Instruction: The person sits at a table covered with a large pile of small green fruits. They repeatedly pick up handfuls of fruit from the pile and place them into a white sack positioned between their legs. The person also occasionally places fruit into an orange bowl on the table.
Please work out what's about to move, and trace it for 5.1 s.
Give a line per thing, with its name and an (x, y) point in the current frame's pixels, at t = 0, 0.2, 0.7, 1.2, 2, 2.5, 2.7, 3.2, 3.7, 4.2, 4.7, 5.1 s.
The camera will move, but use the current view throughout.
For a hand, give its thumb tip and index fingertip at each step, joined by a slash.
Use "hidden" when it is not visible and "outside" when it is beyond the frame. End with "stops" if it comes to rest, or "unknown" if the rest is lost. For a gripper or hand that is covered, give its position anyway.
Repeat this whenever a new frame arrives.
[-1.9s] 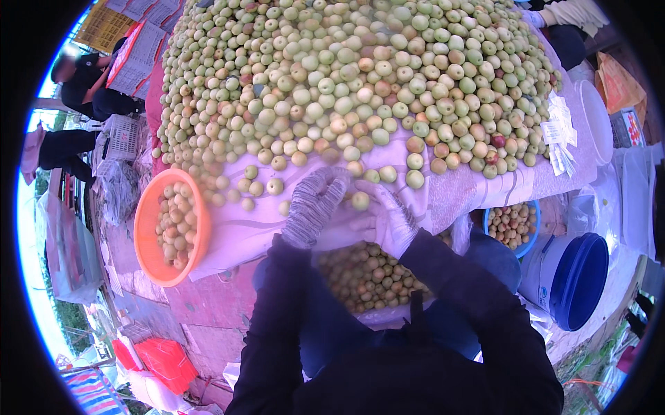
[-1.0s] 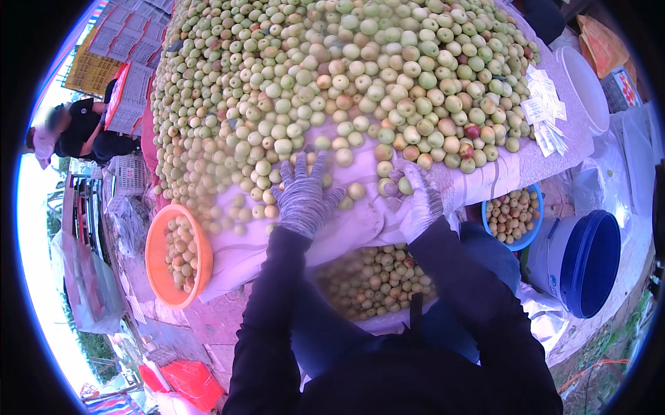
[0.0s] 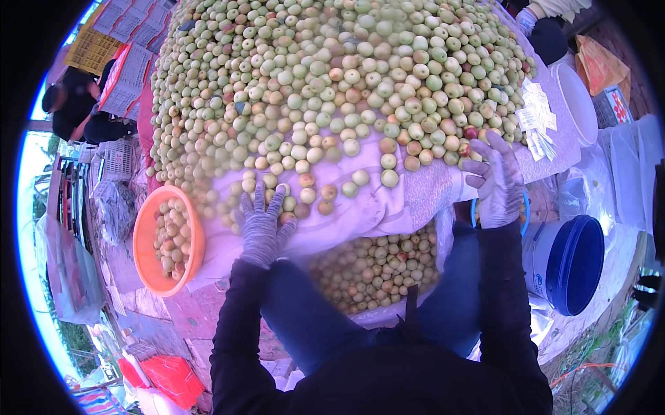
small green fruit: (485, 137) (392, 130) (553, 171) hidden hidden hidden hidden hidden hidden hidden hidden hidden
handful of green fruits: hidden hidden hidden hidden hidden hidden hidden (243, 202) (243, 202) (247, 200) (263, 196) (295, 210)
left hand: (289, 221)/(281, 190) (276, 227)/(264, 201) (237, 206)/(233, 194) (306, 210)/(295, 195) (313, 207)/(306, 195) (354, 202)/(344, 179) (356, 234)/(342, 209) (314, 217)/(295, 204) (270, 247)/(253, 232) (275, 222)/(239, 199) (283, 203)/(259, 181) (323, 216)/(289, 196)
right hand: (499, 162)/(489, 143) (391, 140)/(398, 118) (544, 173)/(551, 156) (383, 222)/(370, 212) (398, 207)/(391, 194) (370, 187)/(365, 176) (373, 186)/(368, 177) (309, 212)/(308, 197) (309, 226)/(303, 210) (289, 193)/(284, 180) (267, 193)/(266, 174) (298, 201)/(292, 193)

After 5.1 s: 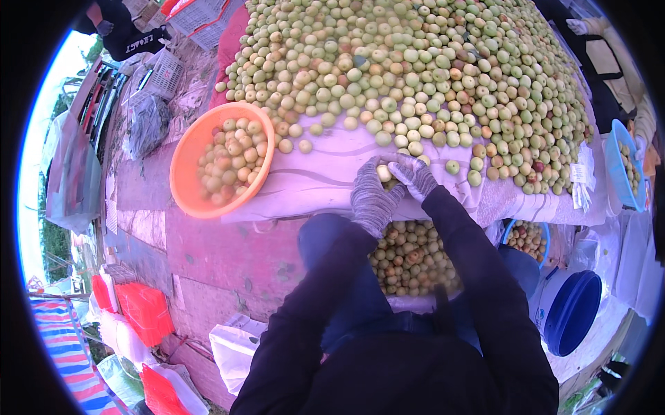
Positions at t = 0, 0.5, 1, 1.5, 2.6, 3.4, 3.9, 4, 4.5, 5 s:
left hand: (403, 189)/(377, 160) (385, 144)/(371, 118) (386, 142)/(385, 121) (386, 167)/(379, 149) (393, 171)/(386, 153) (429, 139)/(434, 113) (422, 143)/(417, 123) (423, 143)/(416, 123) (431, 138)/(431, 121) (437, 177)/(431, 171)
right hand: (388, 167)/(380, 158) (426, 179)/(432, 158) (403, 177)/(403, 161) (418, 159)/(421, 139) (419, 221)/(427, 209) (437, 178)/(439, 159) (433, 169)/(434, 149) (431, 168)/(432, 147) (431, 165)/(436, 146) (452, 181)/(442, 178)

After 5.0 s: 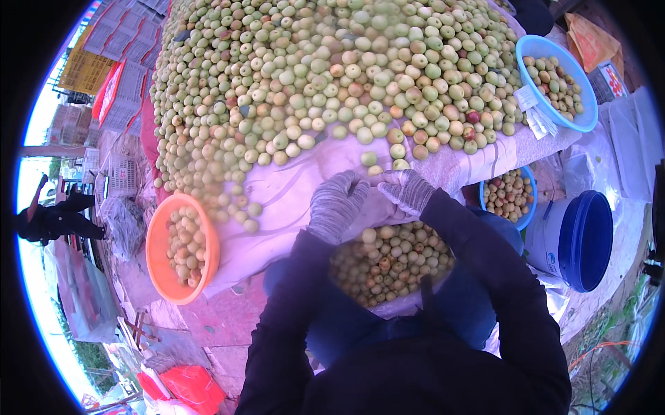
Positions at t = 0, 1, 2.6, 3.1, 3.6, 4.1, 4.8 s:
pair of pale green fruits: hidden hidden (427, 173) (596, 228) hidden hidden hidden
left hand: (362, 185)/(356, 180) (362, 180)/(354, 170) (405, 127)/(392, 113) (280, 113)/(261, 98) (314, 148)/(292, 127) (277, 190)/(257, 167) (272, 175)/(259, 162)
right hand: (377, 182)/(369, 182) (386, 158)/(380, 161) (447, 148)/(416, 143) (597, 235)/(585, 201) (390, 182)/(389, 162) (419, 161)/(423, 139) (322, 165)/(317, 142)

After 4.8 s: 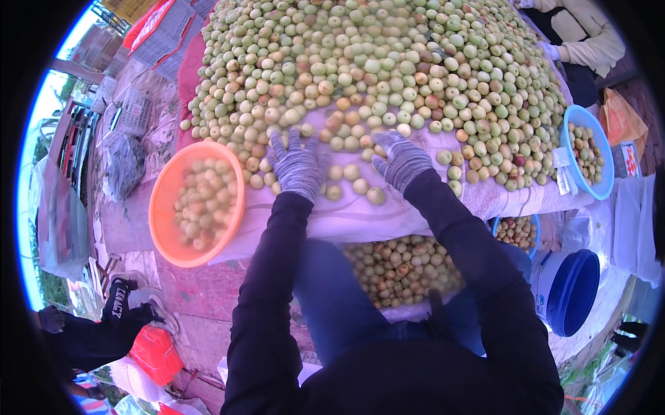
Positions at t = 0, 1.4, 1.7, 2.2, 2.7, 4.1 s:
small green leaf: hidden (293, 154) (250, 286) hidden hidden hidden
left hand: (322, 154)/(311, 137) (283, 168)/(283, 159) (260, 296)/(248, 274) (326, 115)/(318, 113) (265, 278)/(255, 262) (319, 131)/(326, 116)
right hand: (381, 160)/(382, 137) (594, 251)/(600, 251) (506, 166)/(506, 148) (420, 141)/(409, 135) (397, 161)/(386, 159) (394, 159)/(386, 147)

